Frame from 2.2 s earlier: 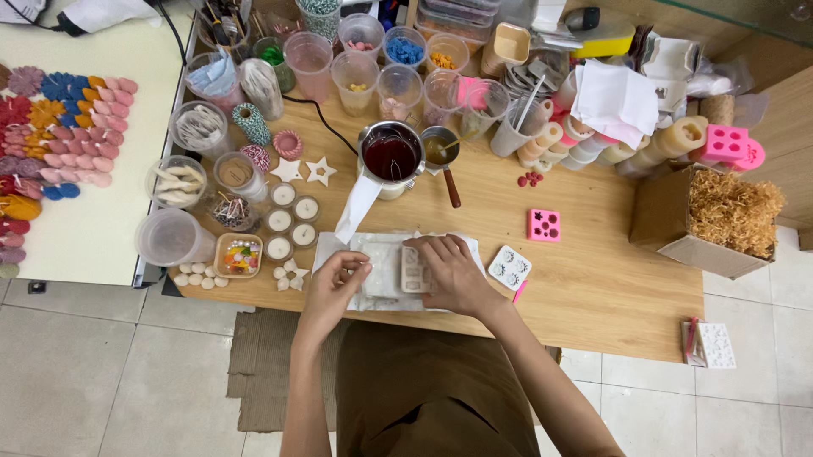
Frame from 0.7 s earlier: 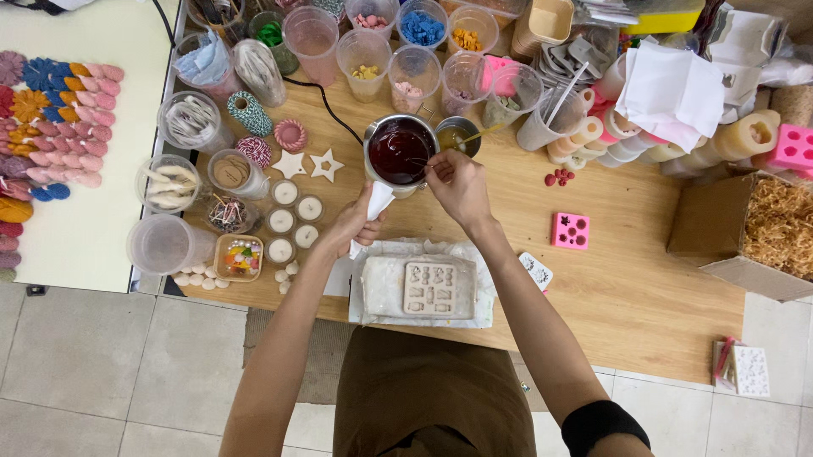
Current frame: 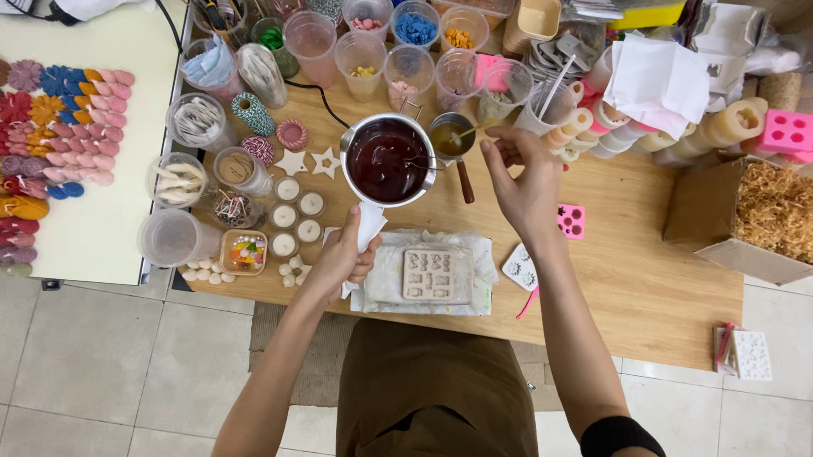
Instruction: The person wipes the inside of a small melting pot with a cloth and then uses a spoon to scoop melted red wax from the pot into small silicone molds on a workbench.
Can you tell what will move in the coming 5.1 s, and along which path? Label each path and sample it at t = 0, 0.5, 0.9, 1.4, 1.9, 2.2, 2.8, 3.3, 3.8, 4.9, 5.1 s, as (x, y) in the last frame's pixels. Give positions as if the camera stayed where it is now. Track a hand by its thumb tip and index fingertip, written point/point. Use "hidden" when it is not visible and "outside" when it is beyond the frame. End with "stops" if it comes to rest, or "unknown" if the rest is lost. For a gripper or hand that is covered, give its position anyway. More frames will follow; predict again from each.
steel melting pot with paper-wrapped handle: (387, 161) (404, 192) (401, 198) (395, 164) (396, 147) (391, 149) stops
small metal spoon: (417, 163) (408, 209) (387, 217) (377, 190) (384, 168) (382, 167) (384, 161) stops
white paper sheet: (658, 85) (658, 85) (658, 85) (646, 99) (761, 69) (788, 68) (655, 214) (701, 52) (659, 108) stops
folded white paper towel: (340, 258) (340, 258) (340, 258) (340, 258) (340, 258) (340, 258) (340, 258) (340, 258) (318, 266) (381, 338) (421, 311)
left hand: (353, 206)/(371, 251) (348, 232)/(361, 279) (342, 236)/(358, 283) (344, 213)/(359, 254) (360, 188)/(369, 223) (362, 183)/(373, 218) (335, 195)/(334, 201) (322, 297)/(312, 290) (325, 282)/(319, 287) (394, 320)/(388, 310) (415, 300)/(410, 287)
right hand: (486, 144)/(492, 131) (572, 285)/(576, 277) (584, 228)/(584, 229) (636, 131)/(644, 113) (783, 94)/(782, 89) (796, 173)/(795, 166) (708, 197)/(710, 197) (690, 107)/(688, 99) (602, 201)/(616, 183) (442, 303)/(435, 276) (465, 287)/(455, 275)

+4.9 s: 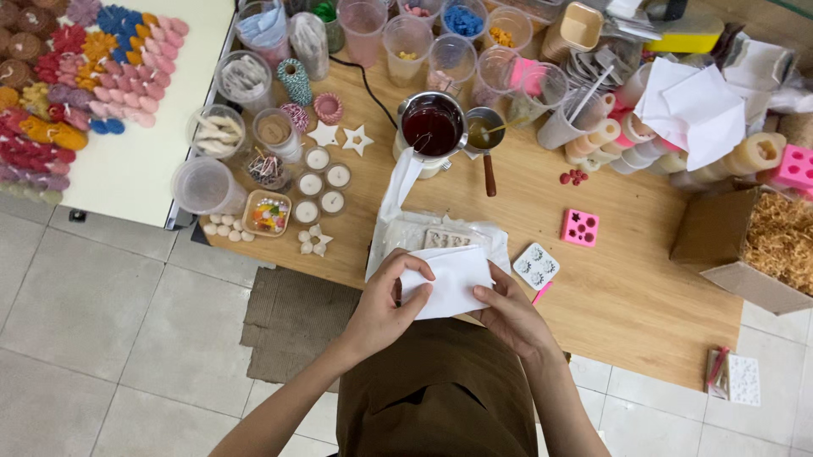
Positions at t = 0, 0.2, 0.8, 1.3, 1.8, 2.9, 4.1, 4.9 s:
small metal spoon: (422, 141) (422, 141) (422, 141) (426, 157) (434, 152) (424, 156) (437, 153) (444, 154)
folded white paper towel: (447, 281) (486, 262) (552, 255) (572, 256) (532, 203) (485, 166) (476, 178) (475, 163)
left hand: (433, 288)/(429, 278) (453, 274)/(450, 261) (420, 155)/(408, 148) (419, 165)/(406, 152) (441, 167)/(413, 154) (453, 184)/(436, 181) (433, 181)/(428, 177) (398, 191)/(380, 178)
right hand: (475, 283)/(467, 260) (497, 272)/(486, 261) (547, 263)/(535, 254) (553, 266)/(540, 260) (516, 206)/(509, 203) (483, 148)/(449, 162) (477, 151)/(451, 172) (466, 165)/(470, 157)

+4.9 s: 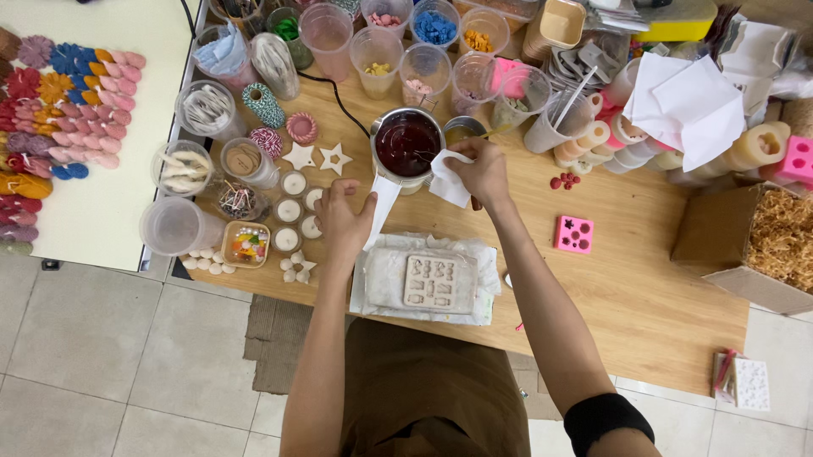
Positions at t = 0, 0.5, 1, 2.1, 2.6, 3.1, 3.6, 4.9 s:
small metal spoon: (423, 156) (423, 156) hidden hidden (459, 163) (449, 169) (449, 169) (437, 176)
folded white paper towel: (450, 178) (458, 181) (469, 186) (466, 171) (499, 158) (494, 236) (489, 265) (490, 204)
left hand: (376, 198)/(356, 184) (373, 193)/(357, 174) (444, 172)/(444, 163) (452, 163)/(448, 156) (458, 167)/(454, 158) (485, 224)/(480, 189) (471, 272)/(475, 258) (438, 198)/(436, 184)
right hand: (450, 163)/(454, 152) (459, 162)/(464, 151) (472, 167)/(477, 159) (464, 150)/(470, 144) (522, 140)/(512, 131) (541, 201)/(500, 200) (506, 271)/(495, 267) (493, 204)/(491, 203)

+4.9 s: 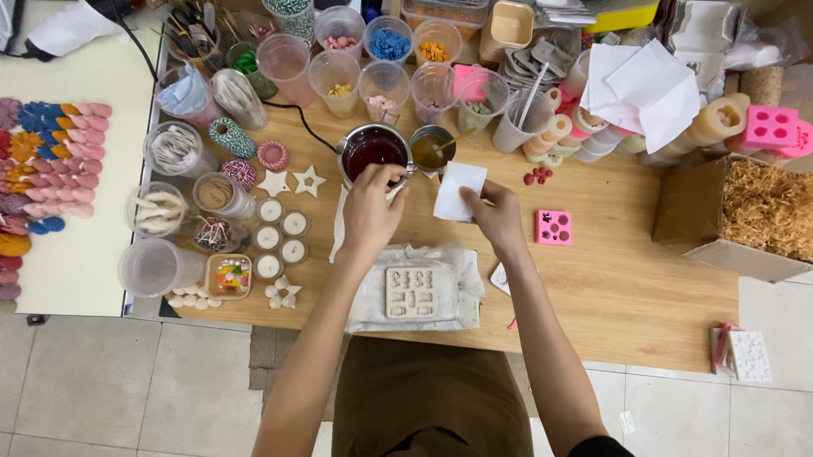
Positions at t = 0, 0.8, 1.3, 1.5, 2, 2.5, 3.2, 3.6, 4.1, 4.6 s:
steel melting pot with paper-wrapped handle: (376, 157) (376, 157) (376, 157) (376, 157) (376, 157) (376, 157) (376, 157) (379, 144) (385, 153) (378, 206)
small metal spoon: (405, 170) hidden hidden hidden hidden hidden hidden (384, 155) (399, 152) (410, 192)
folded white paper towel: (460, 192) (406, 139) (407, 154) (411, 155) (410, 151) (398, 145) (395, 144) (399, 139) (413, 143) (439, 185)
left hand: (406, 190)/(403, 177) (403, 159)/(400, 151) (404, 159)/(407, 153) (403, 156)/(398, 150) (358, 167)/(354, 157) (331, 218)/(325, 208) (360, 201)/(382, 211) (384, 211)/(398, 216) (380, 198)/(389, 224) (362, 244)/(374, 276)
right hand: (462, 191)/(461, 191) (410, 138)/(415, 134) (413, 142)/(406, 148) (416, 129)/(411, 149) (409, 154)/(418, 137) (401, 142)/(393, 134) (395, 143)/(388, 135) (400, 136)/(394, 129) (416, 138)/(408, 133) (442, 182)/(436, 174)

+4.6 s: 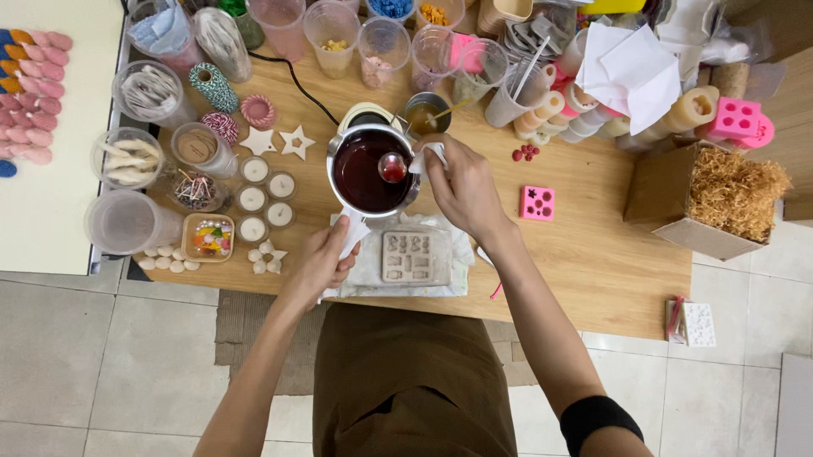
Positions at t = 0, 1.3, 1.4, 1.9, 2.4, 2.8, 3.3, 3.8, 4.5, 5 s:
steel melting pot with paper-wrapped handle: (372, 170) (313, 248) (310, 247) (310, 247) (313, 246) (311, 247) (313, 245) (316, 247) (341, 257) (343, 255)
small metal spoon: (396, 166) (392, 244) (392, 242) (390, 232) (390, 232) (391, 233) (393, 238) (397, 235) (364, 237) (377, 233)
folded white paper towel: (428, 157) (435, 246) (432, 246) (428, 244) (425, 249) (424, 253) (426, 266) (435, 261) (391, 253) (427, 242)
left hand: (345, 217)/(355, 251) (305, 283)/(320, 314) (303, 282)/(321, 312) (304, 280)/(320, 312) (307, 280)/(322, 312) (307, 281)/(322, 313) (308, 280)/(324, 310) (309, 282)/(324, 312) (329, 295)/(339, 323) (331, 294)/(341, 321)
right hand: (432, 154)/(426, 147) (430, 238)/(423, 233) (429, 238)/(421, 231) (426, 239)/(418, 230) (423, 243)/(416, 236) (425, 249)/(414, 242) (423, 265)/(411, 259) (435, 254)/(427, 249) (393, 250)/(383, 239) (423, 234)/(416, 229)

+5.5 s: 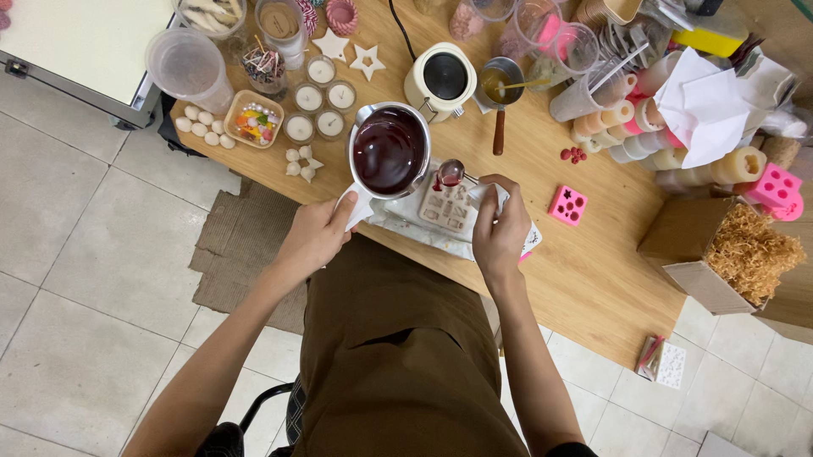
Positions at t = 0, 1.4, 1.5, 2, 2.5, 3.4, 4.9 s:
steel melting pot with paper-wrapped handle: (389, 151) (391, 151) (391, 151) (391, 150) (392, 151) (428, 172) (392, 154)
folded white paper towel: (489, 196) (474, 210) (473, 210) (466, 222) (495, 205) (469, 192) (487, 200)
left hand: (353, 195)/(350, 233) (355, 196)/(352, 232) (355, 196)/(353, 233) (354, 197)/(353, 232) (355, 198)/(352, 234) (383, 216)/(373, 249) (355, 196)/(348, 233)
right hand: (492, 189)/(488, 181) (468, 209)/(467, 195) (467, 210)/(465, 196) (466, 222)/(457, 204) (498, 199)/(493, 190) (469, 192)/(470, 177) (484, 195)/(483, 187)

